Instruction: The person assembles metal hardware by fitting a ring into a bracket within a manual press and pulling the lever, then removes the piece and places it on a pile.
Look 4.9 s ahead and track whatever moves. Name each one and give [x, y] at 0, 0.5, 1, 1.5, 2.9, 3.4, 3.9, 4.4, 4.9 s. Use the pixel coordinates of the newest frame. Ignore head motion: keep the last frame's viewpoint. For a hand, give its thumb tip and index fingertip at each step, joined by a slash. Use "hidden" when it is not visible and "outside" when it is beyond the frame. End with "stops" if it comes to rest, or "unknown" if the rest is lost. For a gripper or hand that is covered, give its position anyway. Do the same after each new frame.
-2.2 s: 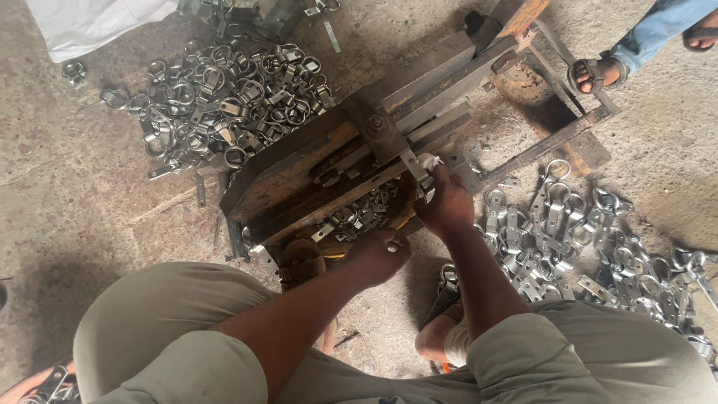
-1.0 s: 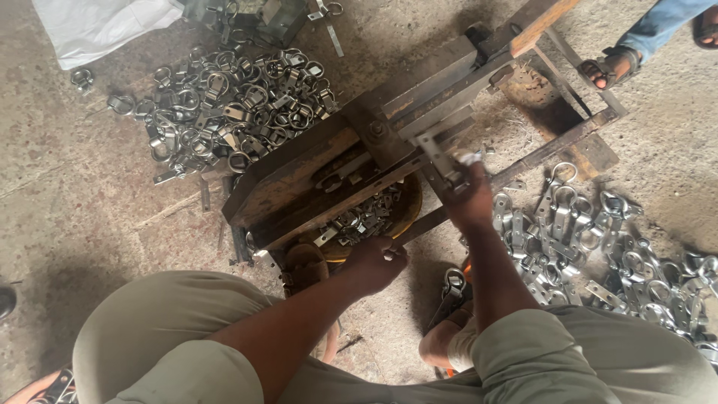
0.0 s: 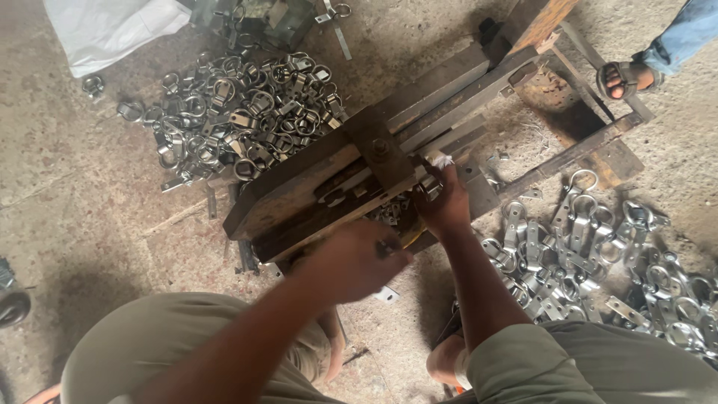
steel bracket with ring: [385, 292] [256, 233] [272, 231] [272, 222] [459, 234] [468, 219] [468, 217] [467, 217] [465, 211]
steel bracket with ring: hidden [262, 212] [276, 197] hidden [447, 239] [454, 228] [452, 226] [451, 225] [452, 218]
left hand: [406, 260]/[393, 254] [294, 159]/[283, 178] [296, 167]/[290, 179] [284, 152]/[288, 162] [392, 222]/[401, 216] [305, 150]/[297, 153] [322, 150]/[317, 160] [312, 167]/[304, 170] [308, 145]/[291, 150]
right hand: [411, 190]/[435, 168] [410, 191]/[429, 168] [405, 191]/[427, 173] [478, 187]/[489, 187] [439, 255]/[471, 224] [449, 252]/[471, 211] [449, 249]/[466, 215] stops

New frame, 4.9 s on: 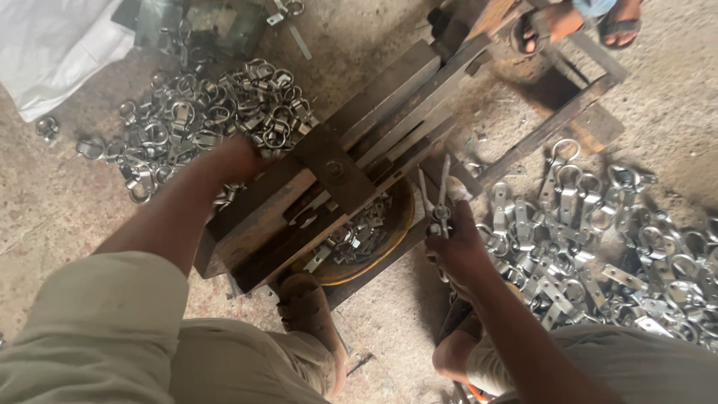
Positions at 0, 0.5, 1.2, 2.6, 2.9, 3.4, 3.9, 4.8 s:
steel bracket with ring: [442, 204] [403, 184] [428, 178] [391, 195] [393, 192] [412, 176] [425, 155] [392, 186]
steel bracket with ring: [430, 213] [391, 207] [346, 237] [361, 257] [363, 258] [360, 250] [365, 251] [356, 250]
left hand: [271, 154]/[255, 162] [361, 215]/[365, 213] [359, 249]/[360, 247] [377, 278]/[364, 271] [380, 288]/[361, 269] [367, 267]/[363, 267] [364, 272]/[361, 274] [356, 267]/[356, 274]
right hand: [428, 244]/[445, 205] [390, 242]/[404, 191] [403, 215]/[435, 190] [395, 228]/[400, 189] [396, 229]/[406, 183] [417, 204]/[437, 180] [423, 182]/[444, 157] [381, 198]/[396, 168]

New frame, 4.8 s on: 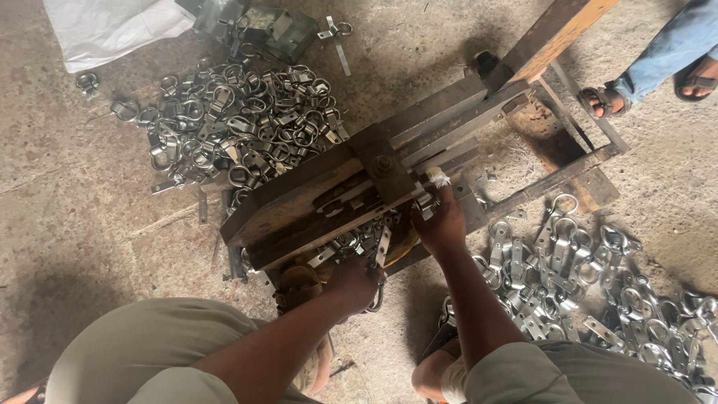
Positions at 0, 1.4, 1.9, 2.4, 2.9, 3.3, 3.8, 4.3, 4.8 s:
steel bracket with ring: [424, 202] [517, 119] hidden hidden hidden hidden hidden hidden hidden
steel bracket with ring: [381, 254] [392, 246] [394, 226] [442, 195] [428, 206] [427, 206] [428, 203] [435, 196] [451, 179]
left hand: [381, 268]/[377, 276] [391, 266]/[391, 267] [396, 276]/[394, 235] [402, 298]/[405, 275] [406, 293]/[409, 278] [404, 295]/[408, 280] stops
right hand: [412, 211]/[430, 187] [544, 174]/[586, 164] [379, 248]/[408, 220] [441, 224]/[462, 204] [425, 232]/[439, 205] [423, 232]/[436, 205] [426, 224]/[439, 206] [436, 223]/[446, 198] [449, 205]/[466, 186]

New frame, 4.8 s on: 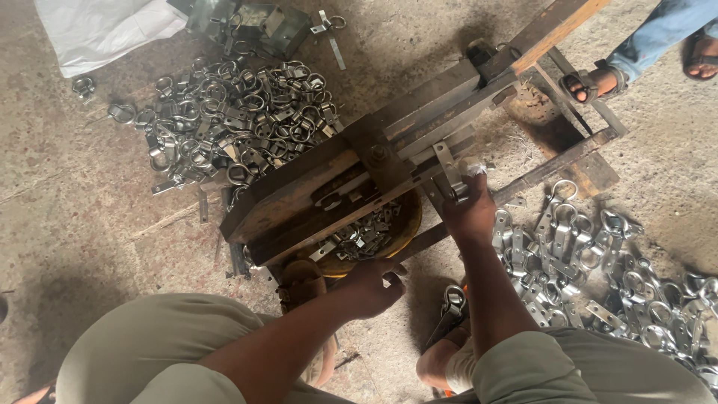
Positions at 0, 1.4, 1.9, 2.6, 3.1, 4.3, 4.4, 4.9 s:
steel bracket with ring: [450, 171] [423, 186] [465, 222] hidden hidden hidden hidden hidden
left hand: [402, 290]/[404, 273] [406, 287]/[407, 273] [409, 286]/[409, 271] [399, 275]/[404, 263] [581, 299]/[585, 279] outside outside outside
right hand: [448, 196]/[465, 177] [409, 195]/[427, 170] [462, 203]/[498, 199] outside outside outside outside outside

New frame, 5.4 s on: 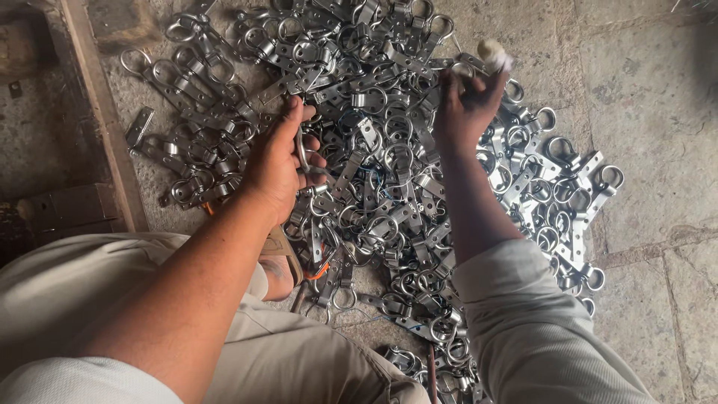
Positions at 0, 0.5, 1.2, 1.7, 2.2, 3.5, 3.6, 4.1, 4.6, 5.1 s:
bunch of steel ring brackets: [307, 159] [308, 166] [306, 170] [322, 184] [280, 118] [287, 156] [287, 154] [282, 152] [277, 152] [245, 143]
left hand: [294, 104]/[314, 114] [298, 116]/[322, 124] [308, 123]/[326, 131] [303, 126]/[339, 149] [233, 90]/[283, 85] [250, 127]/[296, 146] [253, 125]/[299, 144] [244, 126]/[292, 144] [225, 130]/[280, 139] [162, 113]/[211, 126]
right hand: [444, 82]/[474, 60] [404, 151]/[391, 127] [401, 170]/[409, 133] [363, 135]/[385, 76] [407, 130]/[434, 94] [454, 139]/[492, 101] [455, 139]/[489, 99] [467, 142]/[476, 110] [316, 177]/[331, 111] [287, 218]/[285, 180]

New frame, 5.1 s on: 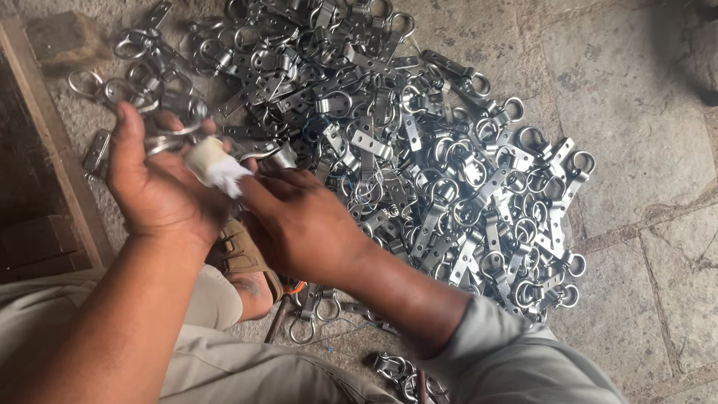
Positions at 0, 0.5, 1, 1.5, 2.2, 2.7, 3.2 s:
bunch of steel ring brackets: [208, 140] [238, 157] [247, 156] [259, 168] [221, 113] [224, 149] [247, 171]
left hand: [115, 110]/[169, 124] [129, 94]/[182, 119] [161, 94]/[204, 122] [196, 111]/[232, 125] [175, 118]/[218, 120] [188, 125]/[186, 132] [222, 145]/[218, 149]
right hand: [256, 215]/[252, 176] [414, 142]/[458, 124] [412, 149]/[442, 129] [321, 104]/[349, 65] [190, 167]/[177, 104] [365, 178]/[367, 138] [413, 194]/[417, 162]

